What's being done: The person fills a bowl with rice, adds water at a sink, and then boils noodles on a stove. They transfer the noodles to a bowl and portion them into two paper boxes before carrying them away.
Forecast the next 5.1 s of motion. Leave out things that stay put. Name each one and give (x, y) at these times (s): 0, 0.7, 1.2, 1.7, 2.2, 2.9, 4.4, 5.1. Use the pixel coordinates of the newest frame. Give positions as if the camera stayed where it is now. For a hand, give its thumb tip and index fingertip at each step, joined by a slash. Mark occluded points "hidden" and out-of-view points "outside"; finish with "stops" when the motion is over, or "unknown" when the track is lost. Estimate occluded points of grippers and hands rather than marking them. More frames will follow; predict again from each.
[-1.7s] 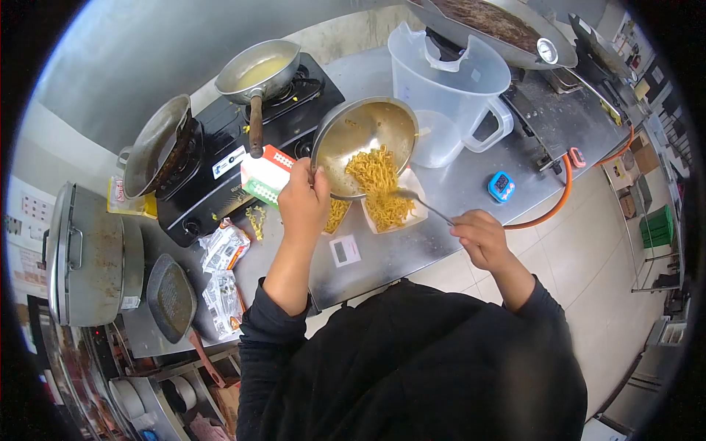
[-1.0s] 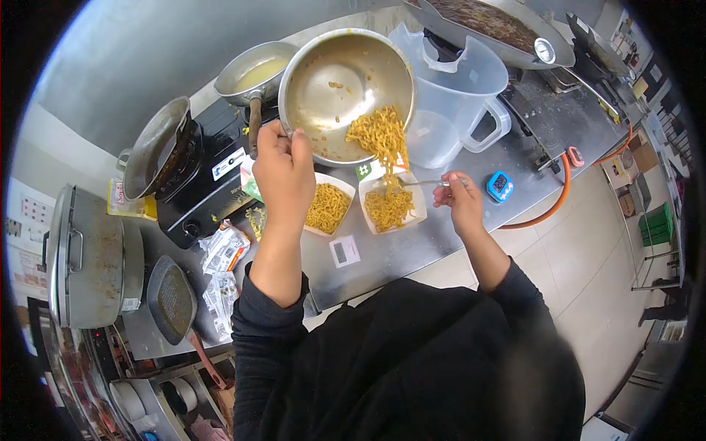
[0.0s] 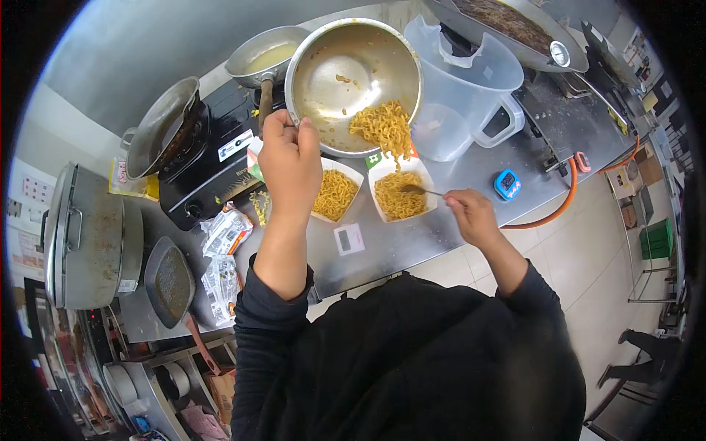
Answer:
steel mixing bowl: (354, 87) (367, 107) (376, 115) (376, 114) (376, 91) (343, 118) (305, 102) (294, 162)
metal spoon: (428, 192) (457, 172) (450, 188) (451, 194) (450, 167) (449, 135) (399, 177) (320, 189)
left hand: (306, 122)/(296, 121) (325, 144)/(316, 142) (336, 148)/(326, 145) (336, 145)/(328, 143) (331, 131)/(323, 130) (312, 155)/(304, 156) (269, 148)/(264, 147) (267, 206)/(261, 204)
right hand: (455, 199)/(452, 198) (492, 191)/(485, 188) (479, 224)/(477, 216) (475, 231)/(475, 223) (481, 182)/(473, 177) (495, 128)/(483, 130) (439, 165)/(430, 169) (345, 211)/(343, 204)

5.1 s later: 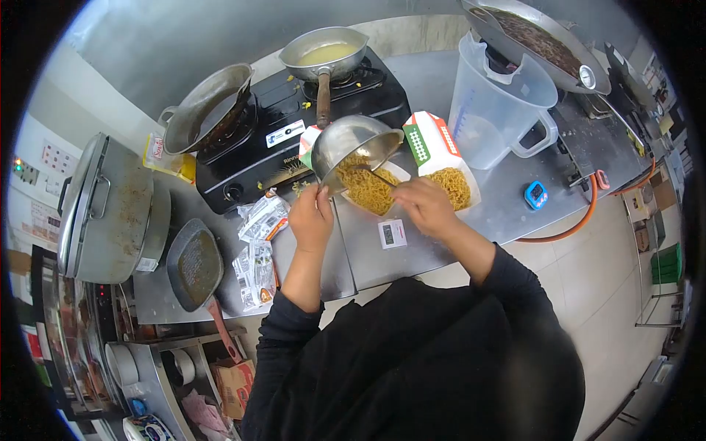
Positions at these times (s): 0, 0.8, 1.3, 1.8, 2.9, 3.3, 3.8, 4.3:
steel mixing bowl: (355, 151) (352, 112) (448, 149) (452, 145) (279, 244) (306, 252) (304, 251) (308, 235)
metal spoon: (381, 179) (474, 176) (498, 189) (478, 199) (414, 178) (483, 186) (476, 200) (345, 253)
left hand: (324, 190)/(318, 188) (329, 155)/(323, 157) (418, 172)/(408, 169) (418, 166)/(408, 164) (266, 281)/(263, 275) (285, 282)/(285, 277) (285, 281)/(284, 278) (290, 273)/(295, 276)
right hand: (403, 201)/(401, 194) (516, 194)/(505, 188) (530, 212)/(524, 206) (506, 221)/(503, 218) (443, 188)/(439, 186) (496, 197)/(494, 196) (487, 216)/(484, 213) (369, 236)/(372, 216)

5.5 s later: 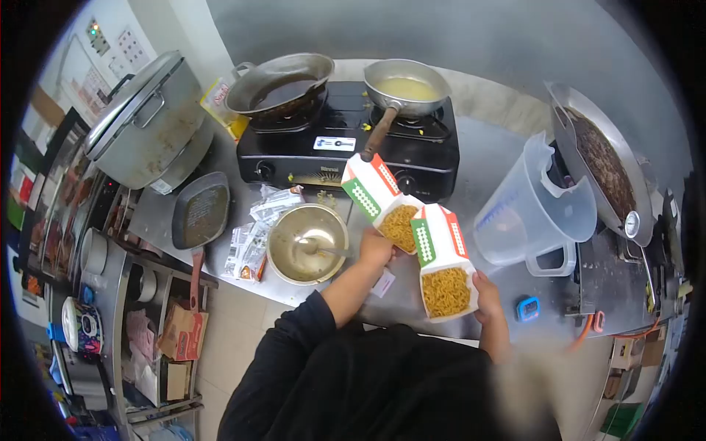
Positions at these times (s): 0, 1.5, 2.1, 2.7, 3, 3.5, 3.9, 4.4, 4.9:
paper noodle box: (386, 206) (253, 376) outside outside outside hidden hidden hidden hidden
paper noodle box: (445, 265) (351, 335) (202, 433) outside outside outside hidden (108, 440) (78, 405)
left hand: (390, 237)/(389, 234) (241, 395)/(248, 384) outside outside outside unknown
right hand: (474, 274)/(465, 269) (402, 383)/(385, 373) (207, 434)/(208, 434) outside outside outside outside outside (79, 407)/(80, 408)

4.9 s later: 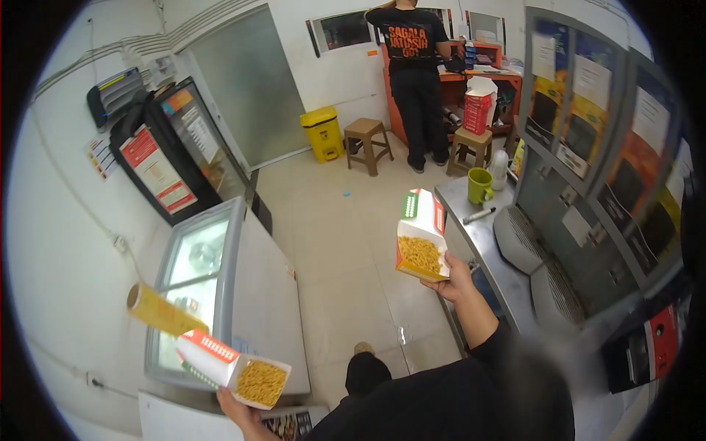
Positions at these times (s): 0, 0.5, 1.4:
paper noodle box: (235, 369) (322, 140) (430, 99)
paper noodle box: (422, 236) (427, 161) (502, 117)
left hand: (220, 384)/(227, 378) (306, 142)/(312, 143) (421, 95)/(424, 98)
right hand: (448, 253)/(432, 253) (440, 173)/(433, 173) (497, 123)/(498, 126)

